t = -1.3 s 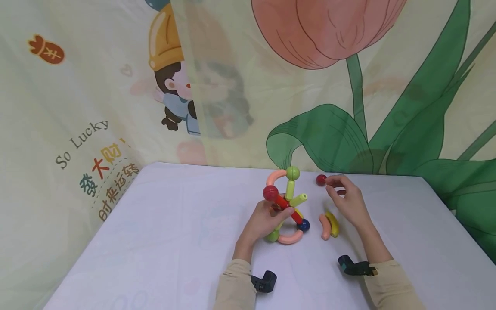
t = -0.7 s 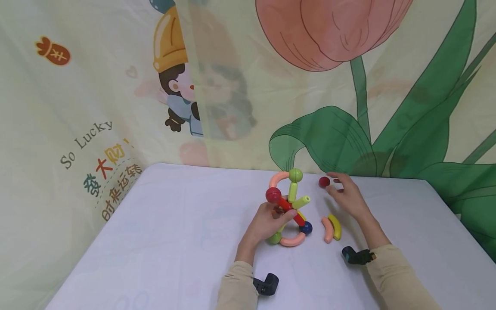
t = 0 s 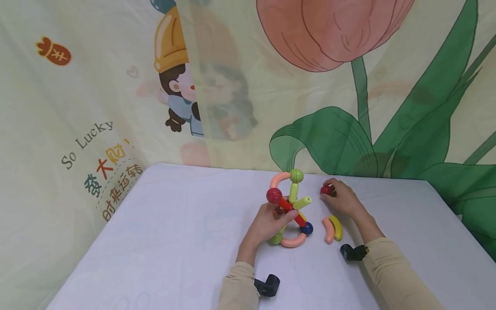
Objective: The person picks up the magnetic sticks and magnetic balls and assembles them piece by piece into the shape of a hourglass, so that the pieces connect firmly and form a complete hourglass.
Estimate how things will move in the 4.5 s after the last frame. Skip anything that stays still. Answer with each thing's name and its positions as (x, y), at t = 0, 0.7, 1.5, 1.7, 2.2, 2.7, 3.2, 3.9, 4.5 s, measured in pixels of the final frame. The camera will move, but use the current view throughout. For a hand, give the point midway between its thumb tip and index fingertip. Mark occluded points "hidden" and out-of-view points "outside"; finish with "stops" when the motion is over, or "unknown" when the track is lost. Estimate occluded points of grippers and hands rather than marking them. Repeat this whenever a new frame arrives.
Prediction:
red magnetic ball: (327, 189) (334, 188) (334, 192) (332, 193) (326, 189) (321, 192) (318, 193) (313, 195) (311, 194)
right hand: (323, 191) (330, 188) (330, 191) (328, 191) (323, 188) (319, 193) (316, 195) (311, 197) (309, 197)

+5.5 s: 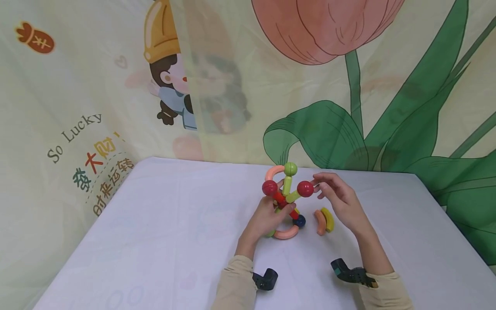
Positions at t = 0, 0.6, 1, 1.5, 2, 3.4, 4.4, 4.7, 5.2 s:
yellow curved magnetic stick: (329, 219) (329, 219) (329, 219) (329, 219) (331, 219) (333, 201) (328, 188) (324, 187) (322, 185)
right hand: (317, 182) (316, 193) (321, 204) (324, 215) (324, 217) (323, 197) (316, 183) (314, 183) (311, 182)

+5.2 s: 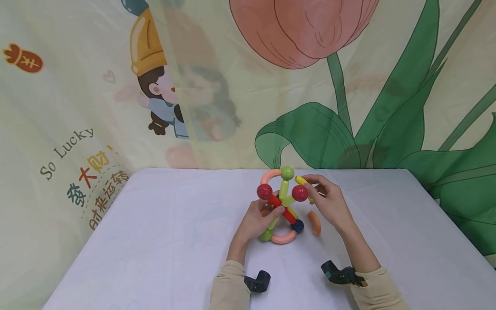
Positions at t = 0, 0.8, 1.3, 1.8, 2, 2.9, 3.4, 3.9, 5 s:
yellow curved magnetic stick: (307, 186) (306, 185) (304, 184) (300, 181) (300, 181) (292, 174) (290, 173) stops
left hand: (282, 201) (283, 202) (283, 196) (283, 197) (283, 197) (278, 192) (276, 190) (275, 190) (273, 197)
right hand: (303, 183) (307, 187) (306, 187) (304, 183) (304, 183) (304, 192) (308, 200) (310, 208) (312, 215)

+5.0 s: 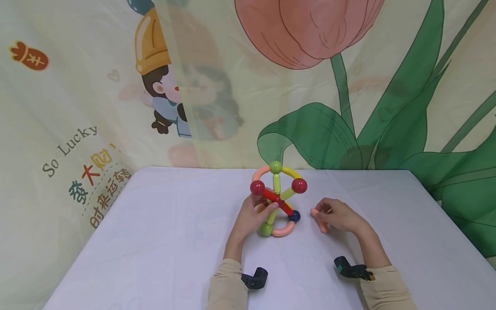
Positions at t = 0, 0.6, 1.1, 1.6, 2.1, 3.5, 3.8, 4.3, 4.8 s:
pink curved magnetic stick: (320, 220) (318, 215) (312, 210) (308, 203) (310, 201) (294, 200) (294, 199) (290, 198) (289, 197)
right hand: (314, 216) (311, 209) (307, 207) (305, 203) (307, 203) (294, 207) (295, 205) (290, 205) (287, 204)

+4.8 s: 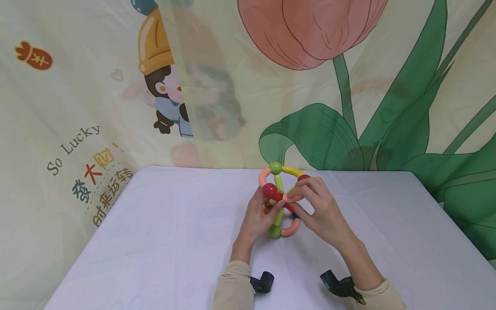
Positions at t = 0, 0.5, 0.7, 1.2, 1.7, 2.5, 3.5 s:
right hand: (289, 205) (288, 205) (288, 205) (287, 207) (302, 192) (298, 192) unknown

